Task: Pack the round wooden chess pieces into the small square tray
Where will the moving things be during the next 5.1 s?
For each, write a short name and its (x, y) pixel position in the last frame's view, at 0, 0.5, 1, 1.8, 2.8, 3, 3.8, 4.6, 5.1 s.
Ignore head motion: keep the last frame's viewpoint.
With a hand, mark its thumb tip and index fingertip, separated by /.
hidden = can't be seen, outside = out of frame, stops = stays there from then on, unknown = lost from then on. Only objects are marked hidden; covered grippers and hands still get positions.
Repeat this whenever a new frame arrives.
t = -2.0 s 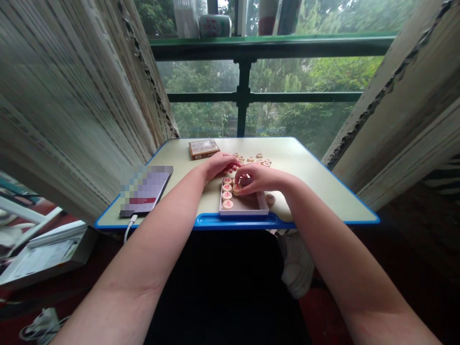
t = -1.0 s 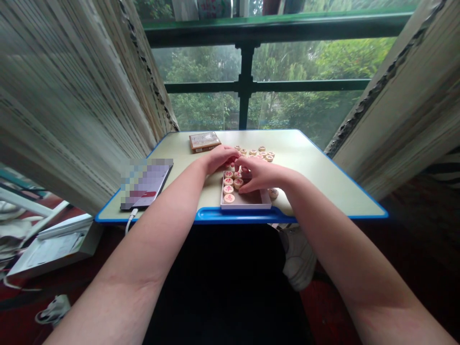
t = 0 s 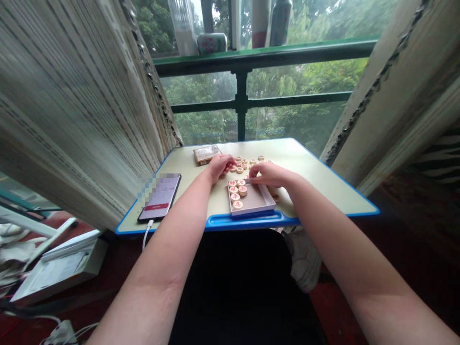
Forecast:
round wooden chess piece: hidden hidden hidden hidden hidden (262, 163) (258, 159) (247, 180) (245, 190)
left hand: (235, 160)/(235, 164) (233, 160)/(231, 163) (227, 159)/(226, 161) (228, 175)/(230, 173) (225, 174)/(228, 175) (225, 174)/(229, 175) (221, 173)/(226, 173) (224, 175)/(229, 175) (214, 173)/(219, 160)
right hand: (249, 182)/(251, 181) (250, 178)/(252, 176) (256, 174)/(249, 174) (260, 169)/(260, 168) (260, 171)/(260, 169) (260, 170)/(259, 166) (256, 160)/(255, 155) (247, 184)/(245, 178) (250, 197)/(244, 192)

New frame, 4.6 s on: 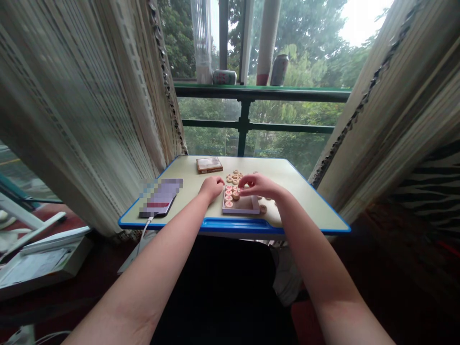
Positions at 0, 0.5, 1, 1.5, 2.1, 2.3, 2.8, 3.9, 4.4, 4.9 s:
round wooden chess piece: (240, 190) (238, 199) stops
left hand: (221, 184)/(225, 185) (212, 181)/(218, 171) (220, 182)/(208, 178) (219, 180)/(207, 176) (218, 180)/(207, 176) (218, 180)/(207, 176) (222, 179)/(207, 177) (221, 180)/(207, 177) (219, 168)/(212, 160) (225, 173)/(213, 158)
right hand: (239, 193)/(239, 188) (241, 205)/(236, 201) (241, 204)/(237, 199) (238, 203)/(239, 202) (238, 196)/(238, 195) (237, 196)/(236, 193) (237, 197)/(236, 194) (240, 183)/(243, 185) (262, 160)/(265, 156) (262, 162)/(270, 156)

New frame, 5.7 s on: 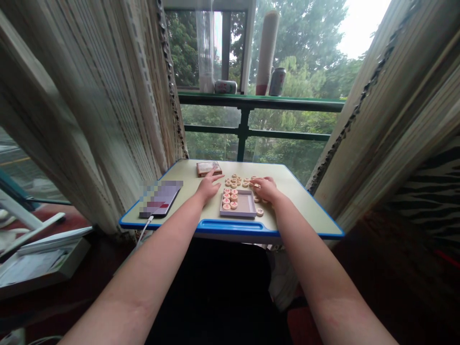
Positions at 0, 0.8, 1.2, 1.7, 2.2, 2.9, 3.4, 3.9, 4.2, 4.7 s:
round wooden chess piece: (256, 186) (253, 187) (254, 187) (253, 186) (254, 183) (238, 192) (235, 200) stops
left hand: (220, 184)/(225, 175) (227, 189)/(229, 186) (227, 190)/(229, 188) (227, 191)/(229, 188) stops
right hand: (252, 184)/(249, 182) (251, 185)/(252, 182) (251, 187)/(252, 185) (251, 187)/(252, 186) (252, 185)/(252, 181) (239, 194)/(237, 191) (236, 205)/(233, 202) (236, 206)/(234, 201) (239, 204)/(235, 197) (244, 194)/(237, 193)

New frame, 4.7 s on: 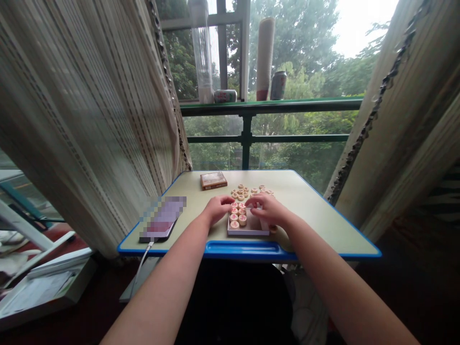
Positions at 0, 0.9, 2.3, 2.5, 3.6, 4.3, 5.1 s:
round wooden chess piece: hidden (276, 212) (244, 226) (243, 224) (247, 226) (244, 227) (242, 227)
right hand: (253, 208)/(245, 208) (275, 212)/(273, 210) (242, 229)/(243, 225) (241, 230)/(242, 227) (253, 222)/(247, 223) (247, 230)/(241, 231) (252, 227)/(246, 229)

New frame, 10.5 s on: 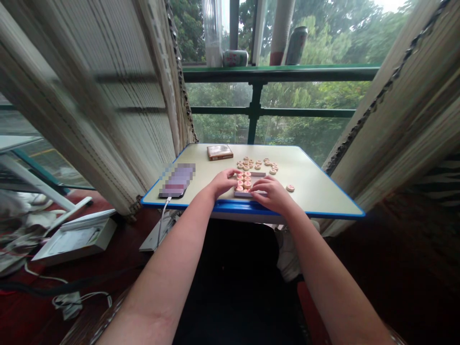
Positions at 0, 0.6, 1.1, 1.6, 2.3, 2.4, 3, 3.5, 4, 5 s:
round wooden chess piece: (290, 188) (290, 188) (289, 189) (288, 190) (291, 185) (290, 185) (248, 186) stops
left hand: (235, 185)/(242, 173) (237, 183)/(242, 174) (240, 180)/(242, 174) (242, 173)/(242, 174) (243, 179)/(242, 174) (243, 179)/(242, 174) (242, 176)/(242, 173) (242, 178)/(242, 173) (241, 178)/(242, 173) (239, 181)/(243, 173)
right hand: (251, 192)/(248, 195) (253, 189)/(251, 191) (269, 181)/(266, 182) (288, 183)/(286, 187) (289, 185)/(287, 181) (289, 185)/(287, 180) (249, 189)/(245, 183) (249, 190)/(245, 186) (249, 190)/(245, 186) (251, 187)/(250, 184)

